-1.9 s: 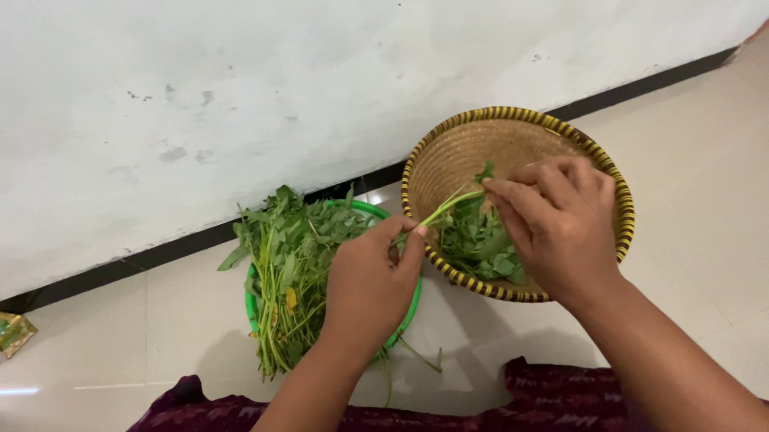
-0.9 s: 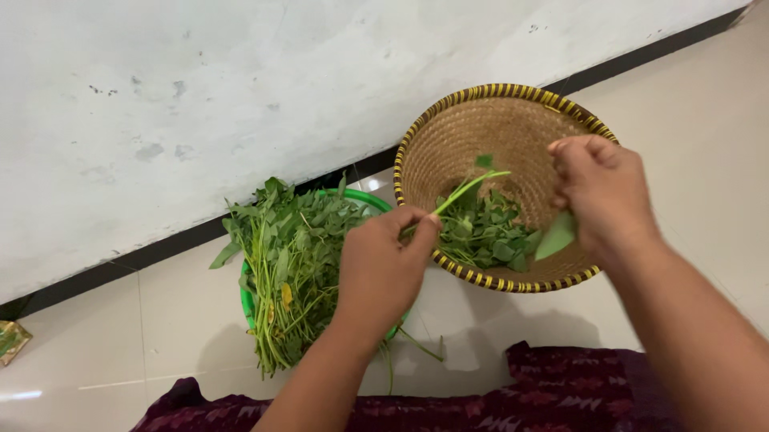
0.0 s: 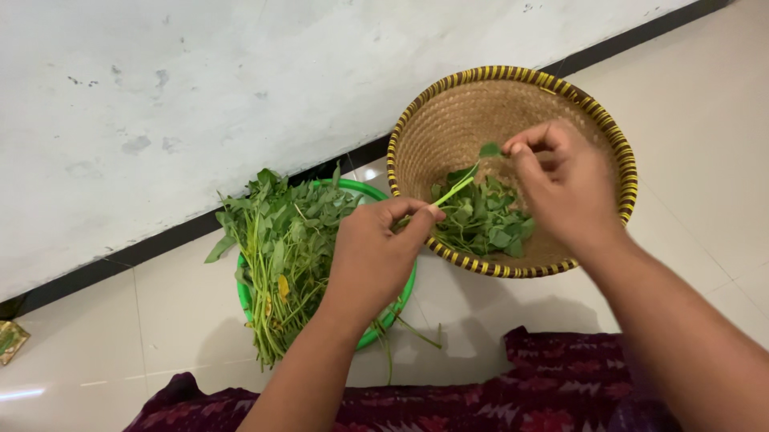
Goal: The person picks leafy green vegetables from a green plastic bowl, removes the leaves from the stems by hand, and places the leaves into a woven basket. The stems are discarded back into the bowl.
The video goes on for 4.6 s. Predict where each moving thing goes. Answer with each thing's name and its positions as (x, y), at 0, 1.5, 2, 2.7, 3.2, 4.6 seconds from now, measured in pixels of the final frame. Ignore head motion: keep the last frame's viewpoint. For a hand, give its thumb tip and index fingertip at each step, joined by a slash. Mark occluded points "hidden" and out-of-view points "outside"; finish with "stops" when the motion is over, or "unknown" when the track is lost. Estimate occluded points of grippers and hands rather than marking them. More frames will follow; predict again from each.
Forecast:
left hand: (429, 214)/(435, 216) (432, 208)/(429, 207) (436, 213)/(435, 206) (438, 209)/(444, 208) (436, 200)/(424, 184) (385, 315)/(395, 287)
right hand: (508, 152)/(509, 154) (500, 185)/(493, 162) (475, 195)/(472, 187) (454, 207)/(453, 195) (459, 190)/(440, 188) (488, 179)/(482, 174)

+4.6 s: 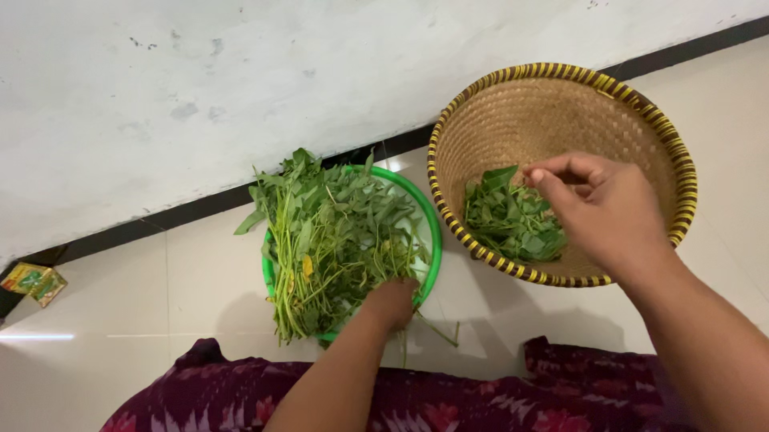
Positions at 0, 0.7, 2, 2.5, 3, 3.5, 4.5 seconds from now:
leafy water spinach stalk: hidden hidden (360, 151) (351, 165) (361, 162) (370, 160) (381, 161)
left hand: (402, 307)/(415, 280) (384, 252)/(382, 246) (379, 186)/(380, 188) (378, 182)/(378, 188) (373, 179)/(377, 188) (381, 179)/(385, 179) (386, 180)/(391, 181)
right hand: (535, 179)/(529, 174) (520, 189)/(517, 185) (429, 219)/(434, 217) (427, 216)/(433, 212) (436, 217)/(428, 209) (425, 230)/(421, 227) (429, 245)/(420, 230)

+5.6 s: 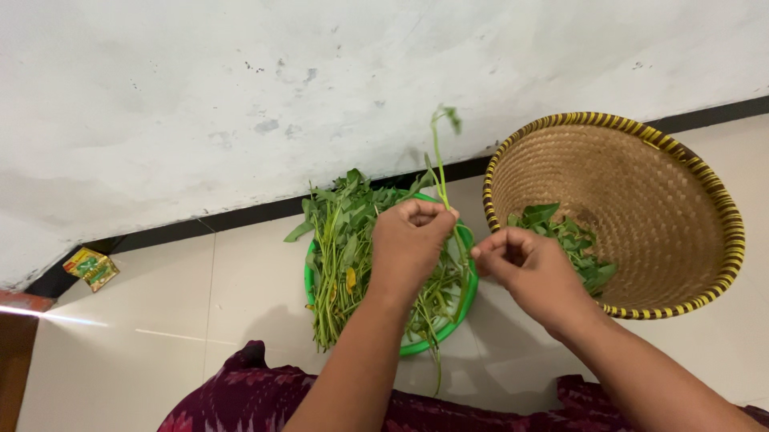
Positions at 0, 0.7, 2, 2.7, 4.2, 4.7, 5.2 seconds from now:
leafy water spinach stalk: (446, 202) (410, 170) (421, 174) (424, 177) (562, 219) (544, 209) (539, 202)
left hand: (452, 211)/(448, 214) (402, 196)/(400, 198) (402, 196)/(398, 196) (407, 195)/(402, 195) (537, 225)/(529, 220) (524, 216)/(519, 209) (516, 214)/(512, 206)
right hand: (478, 253)/(479, 258) (463, 266)/(469, 249) (475, 272)/(481, 262) (467, 280)/(474, 262) (681, 228)/(672, 232) (603, 226)/(602, 205) (672, 206)/(658, 206)

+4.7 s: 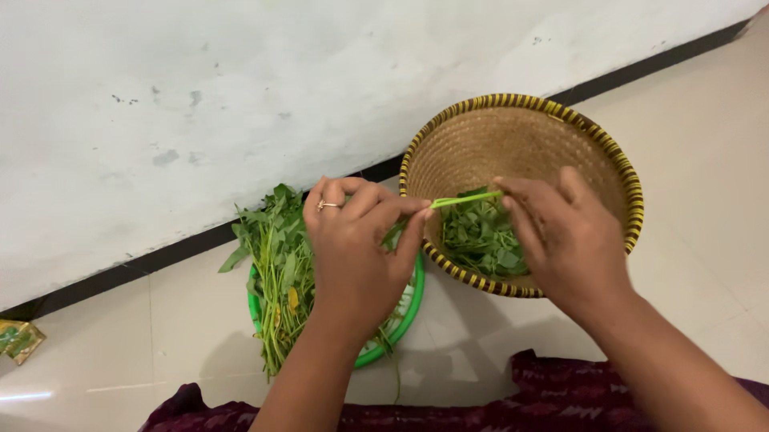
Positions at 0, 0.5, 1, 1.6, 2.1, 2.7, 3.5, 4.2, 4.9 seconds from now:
leafy water spinach stalk: (451, 202) (443, 195) (452, 204) (464, 224) (481, 227) (474, 225) (454, 222) (474, 224) (495, 226)
left hand: (428, 214)/(422, 207) (423, 211)/(418, 204) (433, 218)/(428, 214) (447, 236)/(441, 235) (467, 242)/(463, 236) (461, 236)/(456, 230) (429, 206)/(419, 190) (466, 238)/(456, 232) (488, 237)/(477, 245)
right hand: (512, 206)/(507, 187) (574, 175)/(563, 177) (503, 220)/(506, 212) (499, 221)/(498, 202) (503, 222)/(507, 223) (502, 222)/(502, 216) (494, 228)/(497, 220) (509, 220)/(503, 227) (555, 203)/(568, 214)

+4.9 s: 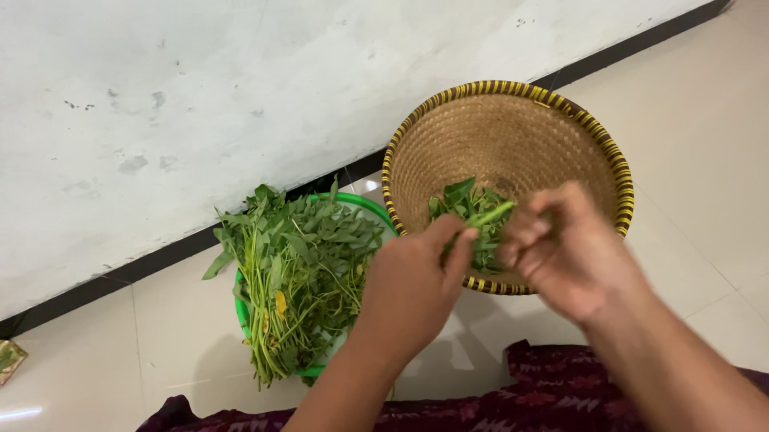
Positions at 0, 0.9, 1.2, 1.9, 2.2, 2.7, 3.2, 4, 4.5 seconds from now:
leafy water spinach stalk: (481, 221) (473, 236) (464, 233) (460, 233) (457, 231) (462, 228) (449, 225) (352, 215) hidden
left hand: (474, 233)/(463, 241) (457, 248)/(446, 253) (464, 251)/(457, 239) (454, 241)/(441, 247) (451, 242)/(446, 237) (462, 232)/(467, 225) (444, 241)/(440, 230) (357, 228)/(321, 191) (386, 297)/(376, 288)
right hand: (544, 193)/(557, 205) (528, 185)/(515, 195) (485, 233)/(476, 229) (489, 225)/(486, 210) (474, 237)/(475, 226) (481, 220)/(474, 228) (470, 227)/(472, 218) (516, 196)/(522, 178) (515, 198)/(516, 190)

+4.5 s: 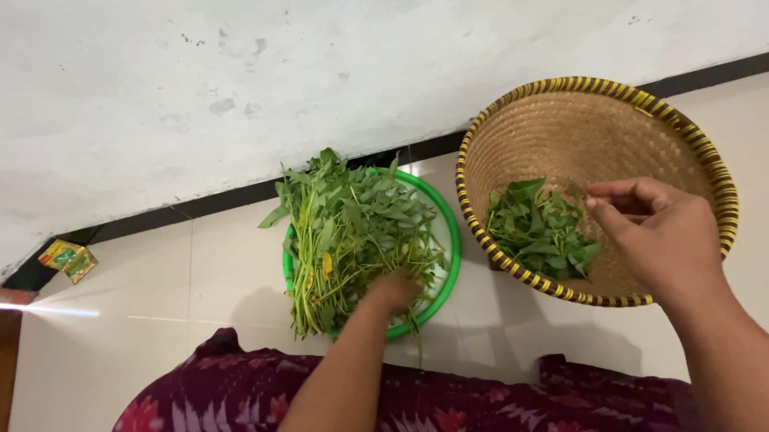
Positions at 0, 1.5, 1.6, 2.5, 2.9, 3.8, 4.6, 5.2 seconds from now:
water spinach stalk with a yellowed leaf: hidden (307, 240) (307, 244) (313, 193) (323, 194) (413, 168) (377, 199) (334, 220)
left hand: (422, 284)/(412, 273) (328, 270)/(312, 254) (329, 268)/(315, 261) (317, 204)/(332, 206) (313, 199)/(327, 209) (417, 192)/(425, 181) (373, 195)/(377, 189) (321, 213)/(322, 212)
right hand: (594, 205)/(596, 198) (584, 209)/(582, 202) (583, 211)/(583, 202) (570, 219)/(567, 209) (557, 223)/(555, 217) (440, 272)/(442, 257) (485, 219)/(464, 224) (478, 229)/(461, 229)

